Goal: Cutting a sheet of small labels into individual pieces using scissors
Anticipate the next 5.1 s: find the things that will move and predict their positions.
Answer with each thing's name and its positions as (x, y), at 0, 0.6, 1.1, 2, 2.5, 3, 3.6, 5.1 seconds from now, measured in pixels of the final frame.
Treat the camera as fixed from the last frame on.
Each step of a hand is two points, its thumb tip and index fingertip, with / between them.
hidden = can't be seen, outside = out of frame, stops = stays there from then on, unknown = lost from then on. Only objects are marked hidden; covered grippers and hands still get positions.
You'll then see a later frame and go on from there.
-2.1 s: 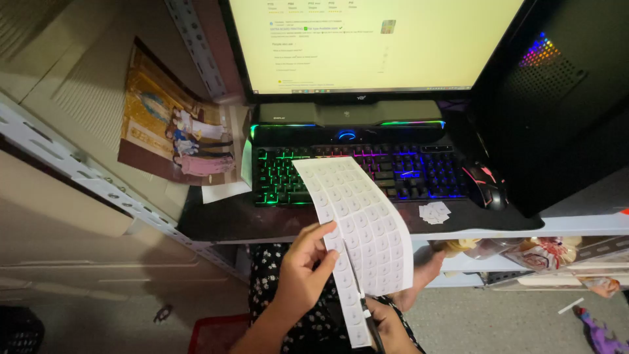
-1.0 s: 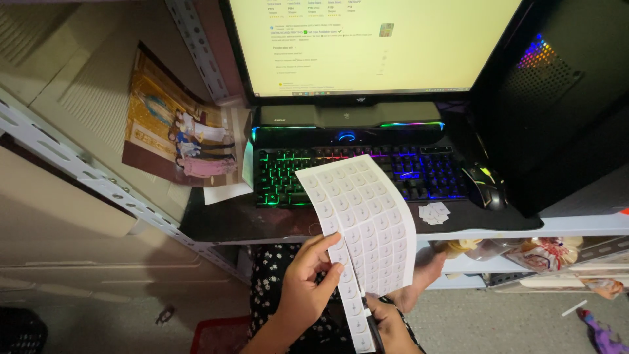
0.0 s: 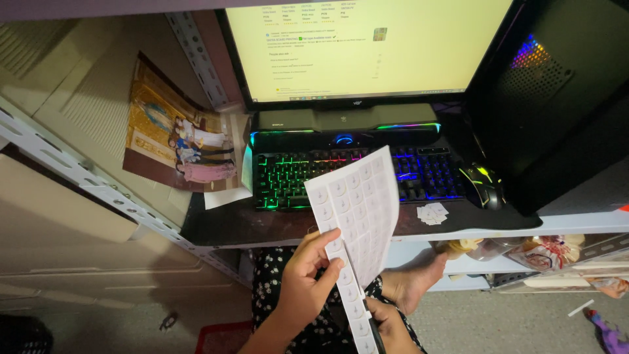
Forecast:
black-handled scissors: (369, 312) (367, 309) (368, 307) (366, 304) (367, 301) (364, 308) (363, 305) (376, 292)
white label sheet: (359, 211) (355, 214) (364, 215) (361, 220) (359, 232) (361, 234) (371, 242) (226, 171)
narrow white label strip: (345, 276) (345, 278) (345, 276) (345, 281) (343, 287) (342, 293) (345, 301) (215, 219)
left hand: (339, 262)/(337, 232) (339, 266)/(337, 233) (335, 252)/(338, 231) (336, 262)/(337, 233) (328, 238)/(345, 226) (325, 249)/(348, 236) (329, 262)/(357, 239) (196, 118)/(193, 76)
right hand: (344, 327)/(340, 310) (343, 318)/(333, 308) (345, 319)/(339, 308) (345, 316)/(337, 300) (344, 327)/(335, 304) (340, 324)/(334, 312) (340, 327)/(334, 300) (363, 316)/(378, 319)

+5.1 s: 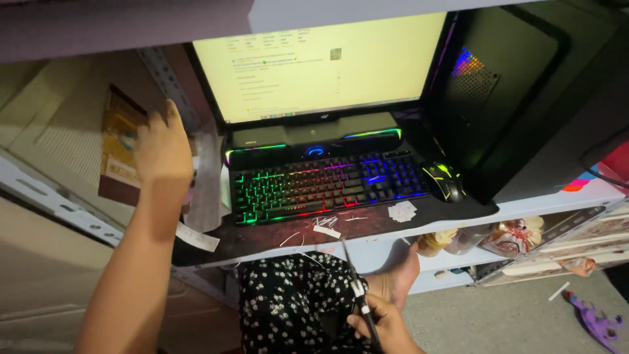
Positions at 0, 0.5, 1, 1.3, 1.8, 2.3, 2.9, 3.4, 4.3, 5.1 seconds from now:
black-handled scissors: (360, 293) (401, 243) (449, 251) (453, 261) (450, 260) (451, 258) (462, 250) (451, 244) (394, 263) (360, 301)
narrow white label strip: (196, 237) (326, 279) (354, 264) (354, 263) (351, 262) (351, 262) (342, 258) (360, 261) (318, 224) (296, 222)
left hand: (171, 141)/(167, 102) (344, 264)/(374, 187) (334, 284)/(344, 225) (327, 279)/(338, 224) (323, 279)/(337, 226) (320, 277)/(335, 228) (289, 277)/(302, 231) (328, 292)/(343, 243) (325, 251)/(329, 224) (312, 262)/(310, 238)
right hand: (349, 319)/(363, 319) (357, 273)/(367, 256) (394, 257)/(406, 251) (396, 262)/(407, 258) (393, 263)/(405, 259) (393, 261)/(404, 258) (408, 250)/(419, 248) (396, 251)/(408, 247) (360, 287)/(363, 274) (384, 297)/(350, 324)

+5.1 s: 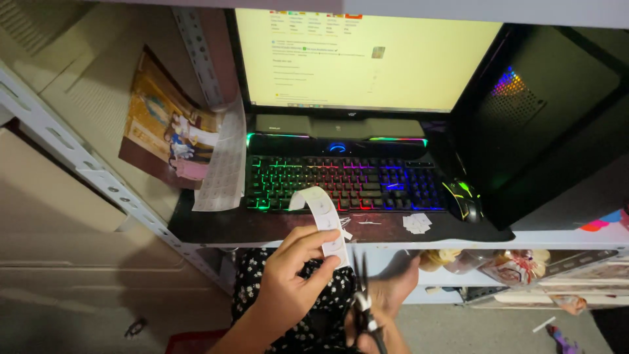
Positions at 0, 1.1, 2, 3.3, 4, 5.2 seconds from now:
right hand: (389, 303)/(350, 325) (362, 346)/(350, 348) (362, 340)/(351, 351) (366, 339)/(351, 348) stops

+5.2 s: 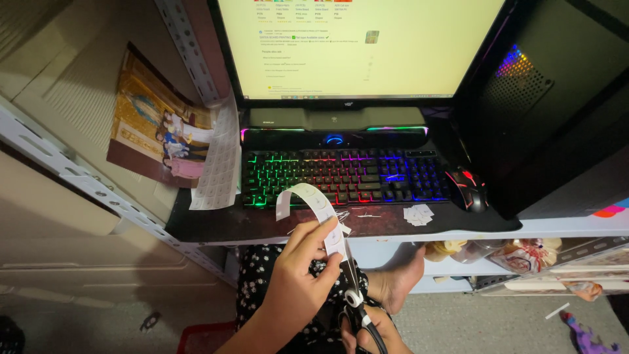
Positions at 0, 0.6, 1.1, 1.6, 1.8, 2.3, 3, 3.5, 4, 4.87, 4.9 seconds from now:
narrow white label strip: (321, 206) (322, 206) (322, 205) (324, 207) (324, 207) (327, 208) (328, 211) (329, 213) (332, 220) stops
left hand: (333, 253)/(337, 221) (334, 253)/(337, 220) (335, 254)/(338, 221) (336, 257)/(339, 224) (336, 257)/(339, 225) (340, 261)/(343, 227) (339, 254)/(342, 233) (337, 250)/(342, 235) (338, 254)/(338, 228) stops

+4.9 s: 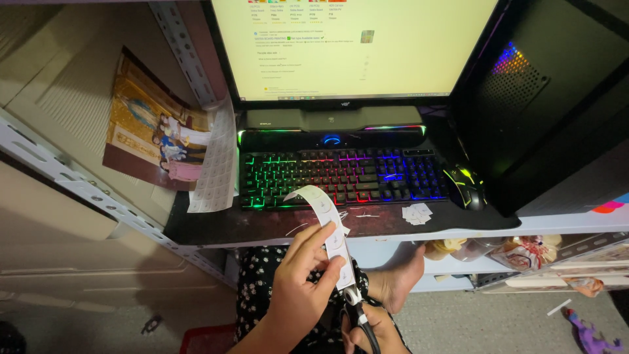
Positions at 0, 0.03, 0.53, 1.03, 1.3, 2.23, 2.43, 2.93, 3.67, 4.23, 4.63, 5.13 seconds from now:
black-handled scissors: (353, 297) (353, 297) (355, 297) (357, 298) (357, 299) (359, 304) (359, 304) (361, 305) (363, 307) (362, 310) (365, 311) (363, 297)
narrow white label strip: (331, 222) (331, 222) (333, 225) (335, 230) (336, 232) (336, 235) (336, 237) (339, 242) (342, 245) (340, 246) (341, 245) (342, 255)
left hand: (339, 260)/(332, 226) (339, 261)/(332, 226) (339, 264)/(335, 229) (341, 269)/(338, 234) (342, 268)/(337, 236) (338, 262)/(335, 233) (339, 262)/(336, 233) (340, 266)/(338, 237) (344, 272)/(342, 242) (337, 254)/(338, 233) (339, 260)/(340, 236) (340, 262)/(341, 235)
right hand: (355, 332)/(348, 343) (355, 332)/(348, 344) (357, 333)/(349, 341) (357, 332)/(348, 342) (354, 332)/(348, 338) (356, 333)/(346, 342) (353, 332)/(348, 338) (356, 332)/(346, 341) (356, 331)/(347, 337) (353, 334)/(346, 336) (357, 333)/(345, 339) (339, 334)/(341, 324)

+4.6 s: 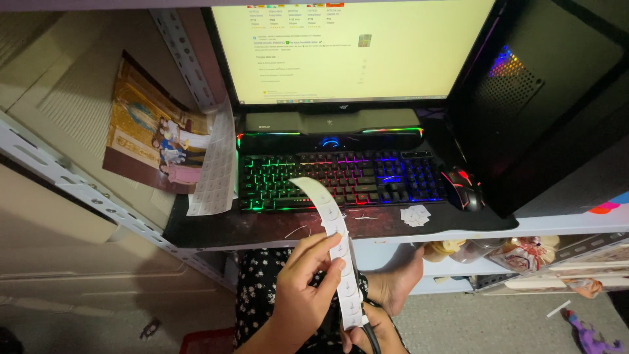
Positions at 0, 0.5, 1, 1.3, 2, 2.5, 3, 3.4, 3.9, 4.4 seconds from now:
black-handled scissors: (364, 313) (362, 299) (363, 298) (365, 315) stops
narrow white label strip: (339, 247) (340, 257) stops
left hand: (338, 261)/(339, 238) (338, 264)/(339, 237) (343, 271)/(345, 246) (346, 272)/(344, 247) (343, 267)/(344, 244) (346, 271)/(347, 248) (346, 271)/(346, 246) (346, 272)/(345, 246) (346, 271)/(345, 245) (343, 266)/(344, 250)
right hand: (356, 334)/(344, 341) (338, 336)/(341, 326) (339, 333)/(344, 332) (341, 327)/(345, 341) (339, 347)/(344, 335) (338, 343)/(346, 330) (345, 351)/(348, 316) (339, 343)/(349, 337) (345, 340)/(347, 341) (339, 339)/(347, 335)

